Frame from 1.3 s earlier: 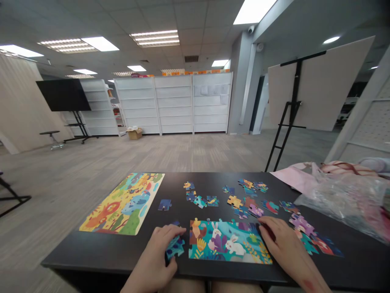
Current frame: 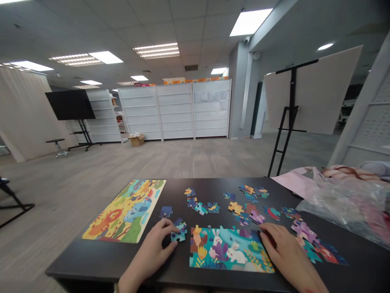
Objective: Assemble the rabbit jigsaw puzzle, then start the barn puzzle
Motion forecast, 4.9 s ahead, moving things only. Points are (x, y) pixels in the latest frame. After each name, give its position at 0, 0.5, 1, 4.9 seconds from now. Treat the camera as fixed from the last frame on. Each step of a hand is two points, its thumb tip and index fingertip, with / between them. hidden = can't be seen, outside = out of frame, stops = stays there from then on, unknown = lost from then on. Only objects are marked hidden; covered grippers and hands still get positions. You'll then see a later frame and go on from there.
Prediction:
light teal patterned puzzle piece: (178, 235) (182, 258) (182, 257) hidden
left hand: (175, 243)/(181, 235) (176, 266)/(185, 257) (177, 265)/(185, 257) (180, 250)/(182, 231)
right hand: (262, 232)/(257, 229) (262, 233)/(258, 230) (262, 233)/(257, 229) (324, 279)/(314, 259)

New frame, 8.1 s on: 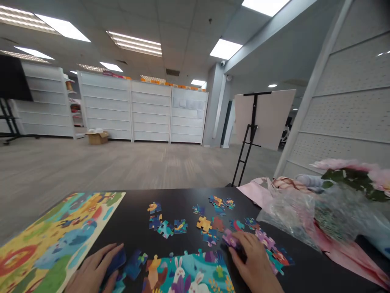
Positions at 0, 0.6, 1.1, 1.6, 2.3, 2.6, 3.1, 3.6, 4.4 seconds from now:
navy blue puzzle piece: (117, 260) (121, 244) (117, 244) stops
yellow and dark blue puzzle piece: (204, 224) (204, 224) (204, 224) (204, 224) (204, 224) (204, 224) (204, 224) (197, 215) (181, 242)
left hand: (113, 268)/(123, 247) (116, 264)/(121, 238) (168, 238)/(178, 228) (164, 235)/(170, 217) (165, 236)/(170, 228) (164, 236)/(169, 229) (163, 237)/(169, 230) (159, 234)/(165, 228) (122, 274)/(132, 263)
right hand: (233, 246)/(230, 237) (233, 248)/(230, 241) (235, 247)/(232, 242) (238, 251)/(232, 245) (239, 250)/(233, 248) (232, 249)/(233, 229) (221, 235)/(217, 224) (205, 213)/(200, 212) (186, 252)/(183, 230)

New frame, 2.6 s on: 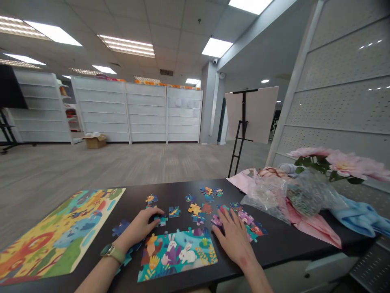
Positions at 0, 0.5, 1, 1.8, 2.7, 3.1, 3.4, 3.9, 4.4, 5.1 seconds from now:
yellow and dark blue puzzle piece: (195, 209) (195, 209) (188, 202) (173, 221) (140, 244) (137, 252) (136, 252) (167, 228) (189, 221) (188, 223)
left hand: (159, 219)/(164, 214) (159, 220)/(163, 215) (155, 218)/(160, 213) (125, 244)/(133, 238) (131, 243)/(134, 235) (128, 244)/(132, 237) (129, 242)/(135, 237) (161, 225)/(162, 224) (187, 214)/(191, 215) (188, 215)/(192, 215)
right hand: (216, 226)/(219, 211) (207, 215)/(205, 208) (193, 199)/(190, 198) (175, 226)/(174, 211) (214, 220)/(215, 218) (212, 222)/(211, 220) (205, 227)/(205, 225) (199, 238)/(196, 231) stops

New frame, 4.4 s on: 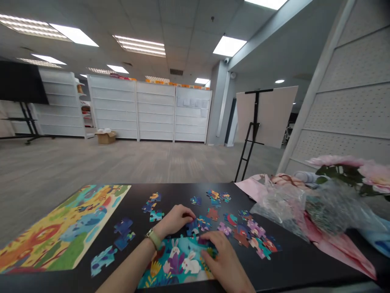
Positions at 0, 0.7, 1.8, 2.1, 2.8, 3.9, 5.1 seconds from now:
yellow and dark blue puzzle piece: (193, 227) (191, 229) (182, 229) (183, 229) (182, 229) (179, 227) (182, 229)
left hand: (192, 219)/(196, 220) (192, 221)/(197, 221) (188, 217)/(186, 216) (188, 219)/(187, 217) (188, 222)/(186, 221) (174, 238)/(185, 225) (179, 226)/(185, 222)
right hand: (206, 252)/(200, 243) (204, 251)/(199, 242) (204, 250)/(199, 242) (204, 251)/(199, 243) (204, 250)/(199, 242) (204, 251)/(199, 243) (176, 290)/(175, 255)

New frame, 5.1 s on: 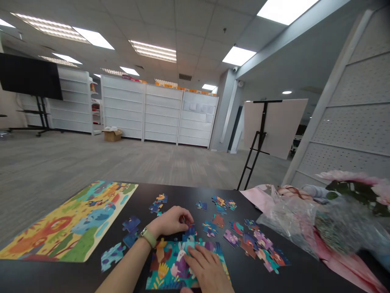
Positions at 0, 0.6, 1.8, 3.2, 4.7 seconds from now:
yellow and dark blue puzzle piece: (190, 232) (190, 234) (195, 234) (193, 227) (176, 227)
left hand: (186, 229)/(192, 225) (187, 241)/(186, 229) (186, 242)/(190, 231) (181, 225)/(186, 217) (182, 215)/(182, 206)
right hand: outside/(181, 258) (188, 268)/(182, 258) unknown

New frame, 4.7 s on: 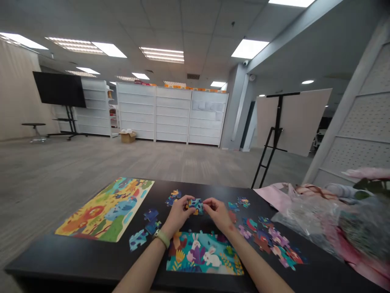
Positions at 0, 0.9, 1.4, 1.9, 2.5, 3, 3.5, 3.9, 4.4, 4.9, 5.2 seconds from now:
teal leaf-patterned puzzle piece: (196, 203) (199, 213) (198, 213) (198, 215) (161, 256) stops
left hand: (196, 209)/(196, 201) (197, 214)/(199, 209) (197, 218)/(199, 202) (197, 226)/(200, 210) (160, 270)/(166, 247) (161, 272)/(166, 252) (160, 269)/(166, 250) (160, 273)/(168, 249) (157, 259)/(162, 245) (128, 249)/(135, 237) (129, 260)/(137, 243)
right hand: (202, 205)/(202, 206) (205, 205)/(200, 204) (202, 208)/(202, 205) (207, 200)/(205, 203) (207, 204)/(205, 204) (206, 205)/(204, 206) (205, 207)/(204, 207) (205, 207)/(204, 207) (207, 206)/(204, 207) (198, 261)/(189, 249) (212, 243)/(207, 238)

